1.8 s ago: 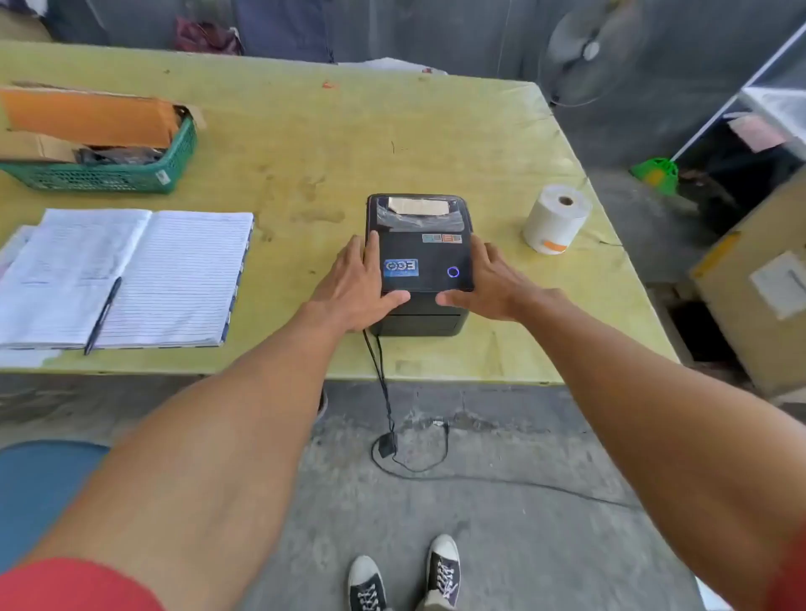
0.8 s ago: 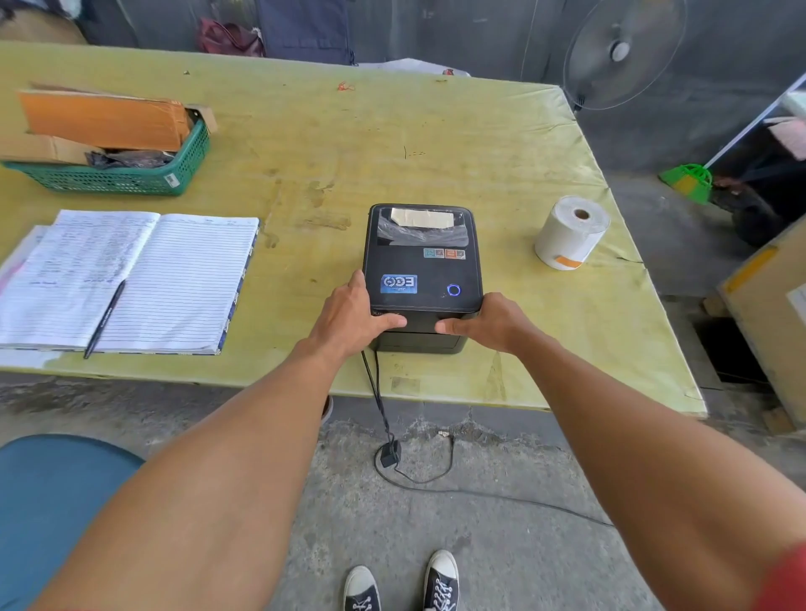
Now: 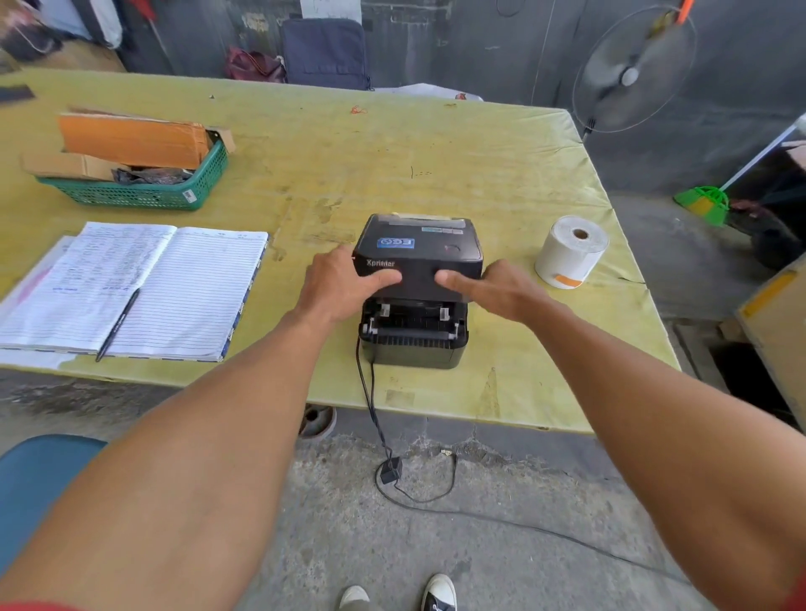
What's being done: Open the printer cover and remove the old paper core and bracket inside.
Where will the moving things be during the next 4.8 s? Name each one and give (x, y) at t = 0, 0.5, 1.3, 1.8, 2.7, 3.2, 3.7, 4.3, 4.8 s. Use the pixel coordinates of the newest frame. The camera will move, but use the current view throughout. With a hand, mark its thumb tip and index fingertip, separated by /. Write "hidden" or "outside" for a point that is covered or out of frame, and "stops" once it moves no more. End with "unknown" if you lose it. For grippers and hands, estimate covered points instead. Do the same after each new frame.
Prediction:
black printer cover: (418, 248) (424, 171) stops
brown cardboard core: hidden (417, 266) (417, 266) (417, 266) (415, 228) (440, 243) (522, 292) (542, 310) (545, 319)
black plastic spindle: hidden (417, 266) (417, 266) (417, 266) (414, 227) (441, 242) (531, 292) (556, 309) (562, 318)
flat black end plate: hidden hidden (450, 268) (450, 268) (452, 229) (475, 248) (565, 340) (585, 348) (607, 358)
flat black end plate: hidden hidden (385, 262) (385, 262) (380, 226) (401, 228) (486, 273) (510, 295) (516, 305)
left hand: (398, 272)/(366, 262) (385, 169)/(367, 154) (380, 131)/(373, 160) (367, 205)/(363, 183) (390, 226)/(387, 233) (436, 236)/(430, 243) (514, 285)/(498, 286) (536, 303)/(520, 308) (537, 313)/(525, 316)
right hand: (436, 272)/(476, 302) (470, 159)/(484, 194) (468, 131)/(476, 166) (484, 234)/(481, 238) (439, 222)/(452, 230) (465, 236)/(465, 254) (582, 325)/(580, 328) (593, 355)/(584, 351) (606, 336)/(609, 350)

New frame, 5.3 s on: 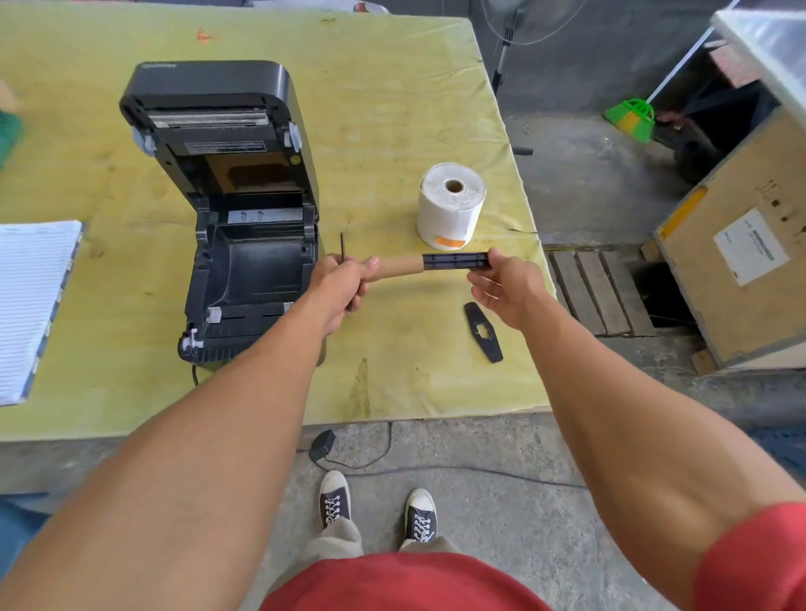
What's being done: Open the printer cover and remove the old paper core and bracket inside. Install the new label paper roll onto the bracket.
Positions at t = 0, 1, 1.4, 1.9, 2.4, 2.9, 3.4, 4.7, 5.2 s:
brown cardboard core: (389, 266) (389, 254) (438, 252) (410, 318) (403, 325) (402, 324) (387, 327) stops
black plastic spindle: (443, 262) (438, 344) stops
flat black end plate: (344, 261) (346, 251) (376, 260) (375, 319) (374, 341) (369, 331) stops
white label paper roll: (450, 205) (450, 205) (450, 205) (450, 205) (450, 205) (450, 205) (450, 205) (434, 186) (388, 208)
small orange tape strip: (450, 242) (450, 242) (450, 242) (450, 242) (450, 242) (450, 242) (450, 242) (455, 176) (408, 177)
left hand: (378, 260)/(368, 264) (378, 251)/(375, 256) (391, 259)/(398, 268) (371, 318)/(368, 308) (359, 320)/(368, 311) (351, 312)/(363, 295) (387, 243)/(390, 223) (436, 165)/(424, 184) (372, 171)/(381, 197)
right hand: (490, 254)/(479, 262) (431, 242)/(427, 272) (453, 238)/(449, 241) (392, 305)/(415, 299) (392, 317)/(407, 298) (400, 305)/(419, 282) (452, 276)/(473, 270) (460, 167)/(467, 164) (391, 194)/(413, 164)

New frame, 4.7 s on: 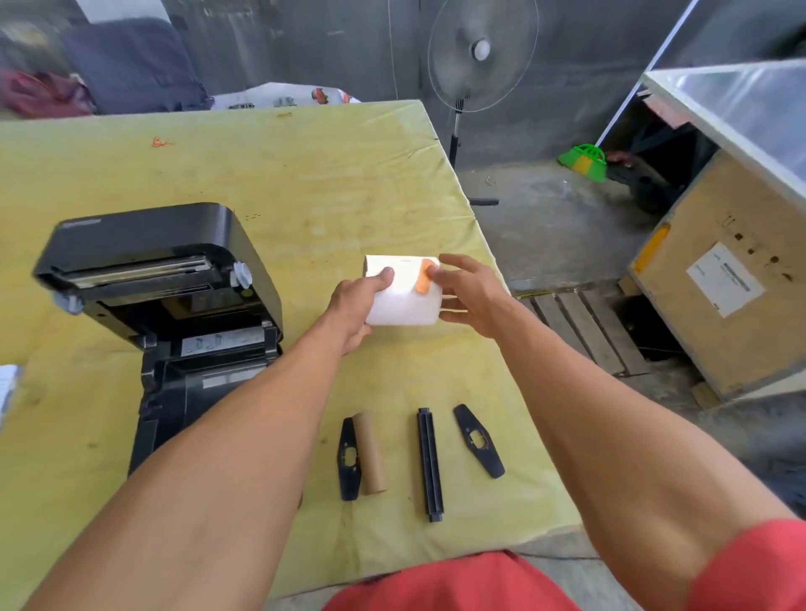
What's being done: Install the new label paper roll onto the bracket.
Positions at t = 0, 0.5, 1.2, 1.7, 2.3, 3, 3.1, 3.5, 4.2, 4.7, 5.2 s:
black plastic spindle: (429, 464) (429, 464) (429, 464) (429, 464) (429, 464) (429, 464) (429, 464) (429, 464) (430, 465) (441, 368) (437, 316)
white label paper roll: (403, 290) (354, 332) (346, 343) (356, 320) (364, 317) (342, 324) (339, 333) (350, 371) (360, 347) (358, 335) (361, 334)
small orange tape strip: (423, 277) (373, 301) (370, 297) hidden hidden (426, 352) stops
left hand: (401, 272)/(392, 286) (330, 300)/(345, 319) (319, 309)/(326, 341) (338, 291)/(341, 313) (347, 295)/(350, 310) (324, 294)/(329, 314) (319, 298)/(328, 319) (318, 342)/(325, 360) (324, 317)/(336, 337) (319, 311)/(328, 325) (322, 304)/(332, 326)
right hand: (427, 269)/(435, 261) (354, 326)/(376, 285) (375, 288)/(371, 293) (426, 270)/(436, 283) (425, 345)/(434, 353) (364, 321)/(381, 323) (346, 335)/(364, 335) (367, 356)/(370, 381) (415, 421)/(435, 412) (460, 344)/(460, 351) (490, 290)/(491, 295)

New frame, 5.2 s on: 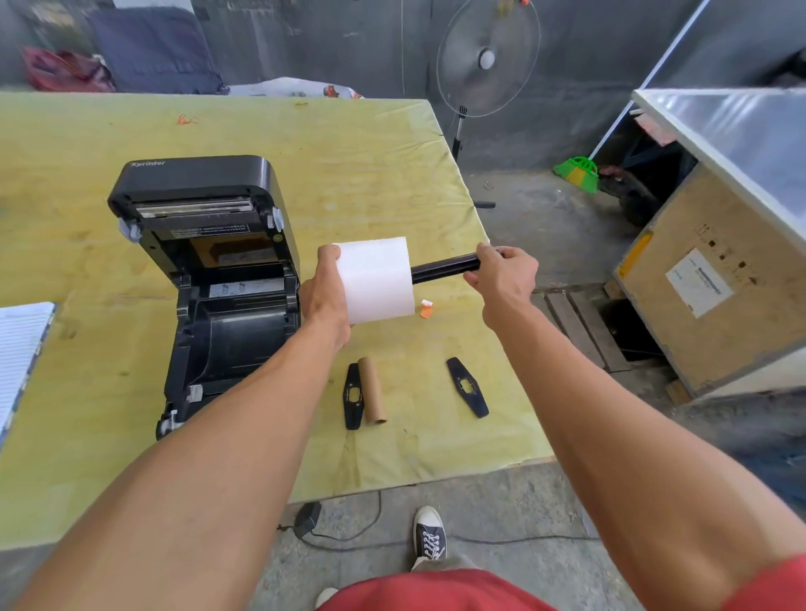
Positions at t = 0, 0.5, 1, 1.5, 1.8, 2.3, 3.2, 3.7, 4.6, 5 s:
black plastic spindle: (438, 268) (421, 271) (412, 276) (417, 289) (426, 291) (412, 282) (418, 276) (410, 274) (370, 276) (352, 277)
flat black end plate: (467, 387) (467, 387) (467, 387) (467, 387) (467, 387) (467, 387) (434, 294) (410, 274) (443, 257) (435, 252)
white label paper roll: (374, 278) (374, 276) (372, 278) (378, 283) (384, 283) (374, 286) (378, 281) (371, 278) (403, 281) (394, 280)
left hand: (343, 249)/(349, 270) (344, 248)/(352, 268) (341, 245)/(350, 267) (357, 243)/(361, 269) (369, 246)/(369, 272) (360, 254)/(355, 278) (363, 248)/(356, 273) (353, 243)/(348, 262) (391, 244)/(376, 276) (352, 237)/(373, 271)
right hand: (485, 249)/(485, 255) (443, 249)/(433, 274) (421, 267)/(417, 275) (420, 278)/(423, 289) (422, 275)/(426, 287) (433, 366)/(451, 352) (434, 286)/(433, 292) (422, 282)/(414, 270) (409, 246)/(419, 276) (403, 248)/(415, 271)

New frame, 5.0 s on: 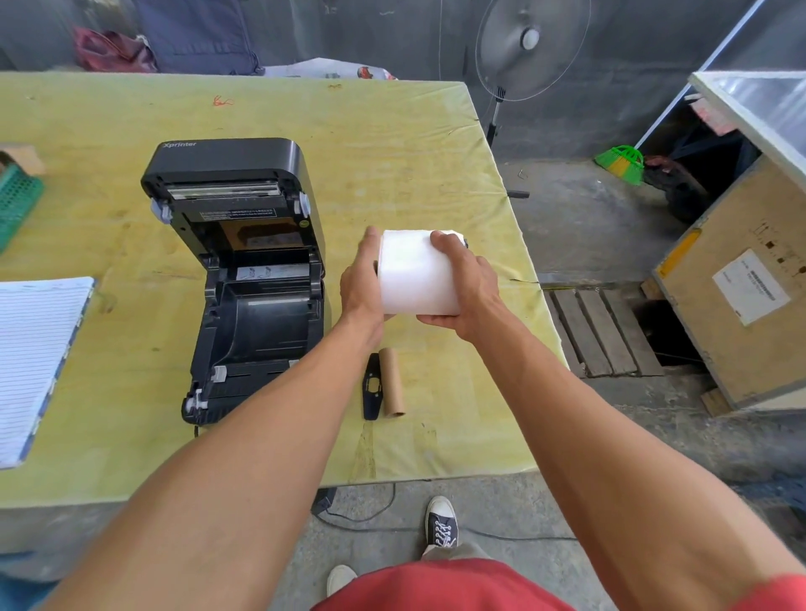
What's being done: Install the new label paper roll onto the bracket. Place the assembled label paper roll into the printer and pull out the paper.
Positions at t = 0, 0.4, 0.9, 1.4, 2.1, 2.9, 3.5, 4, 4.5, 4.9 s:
black plastic spindle: (377, 267) (381, 262) (390, 260) (398, 263) (388, 257) hidden hidden hidden hidden hidden
flat black end plate: (465, 244) hidden hidden hidden (484, 224) (383, 251) hidden hidden hidden hidden
flat black end plate: (373, 385) (373, 385) (369, 384) (362, 322) (382, 256) (279, 280) hidden hidden hidden (205, 290)
white label paper roll: (419, 272) (429, 264) (434, 261) (443, 263) (439, 255) (335, 269) (234, 284) (250, 287) (250, 293) (248, 295)
left hand: (379, 226)/(399, 261) (360, 365)/(359, 354) (378, 395)/(353, 357) (357, 325)/(357, 323) (377, 257)/(388, 256) (280, 283)/(305, 281) (197, 274)/(203, 314) (223, 279)/(228, 302) (222, 298)/(226, 288) (220, 291)/(228, 287)
right hand: (431, 240)/(442, 263) (439, 235)/(438, 250) (444, 232)/(444, 244) (453, 233)/(453, 249) (446, 218)/(453, 238) (378, 247)/(359, 253) (244, 268)/(288, 271) (253, 283)/(300, 278) (245, 293)/(296, 278) (244, 297)/(281, 293)

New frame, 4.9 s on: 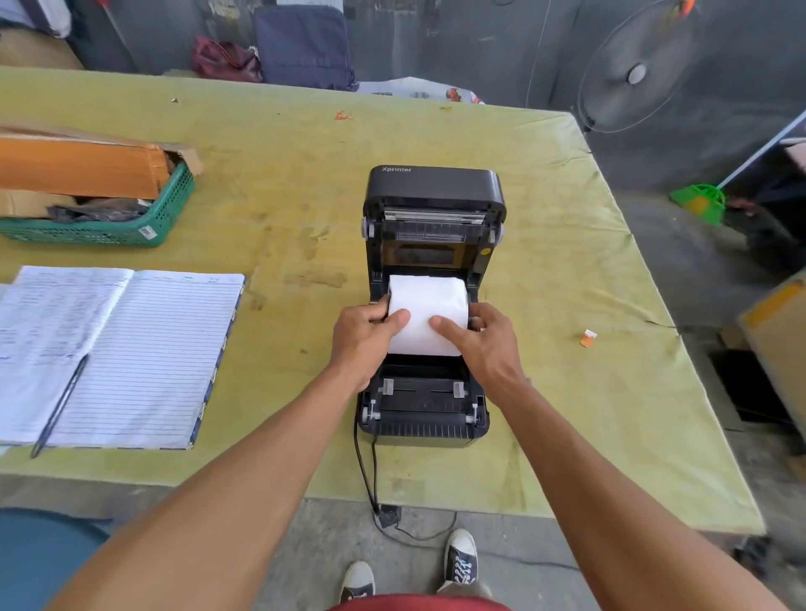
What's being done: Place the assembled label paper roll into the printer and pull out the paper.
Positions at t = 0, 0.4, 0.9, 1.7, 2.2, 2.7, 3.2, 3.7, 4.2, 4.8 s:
white label paper roll: (427, 315) (426, 318) (426, 328) (424, 329) (428, 328) (431, 325) (429, 329) stops
left hand: (411, 310)/(402, 304) (406, 316)/(402, 311) (405, 325)/(399, 325) (404, 356)/(398, 296) (398, 368)/(399, 317) (402, 388)/(401, 340) (403, 402)/(401, 390) (392, 380)/(395, 395) (395, 383)/(396, 400) (390, 399)/(395, 405)
right hand: (429, 317)/(453, 316) (432, 323)/(454, 318) (426, 326)/(453, 328) (430, 355)/(438, 311) (438, 357)/(447, 345) (459, 392)/(452, 391) (452, 396)/(447, 392) (455, 400)/(451, 399) (466, 397)/(446, 378) (462, 392)/(440, 364)

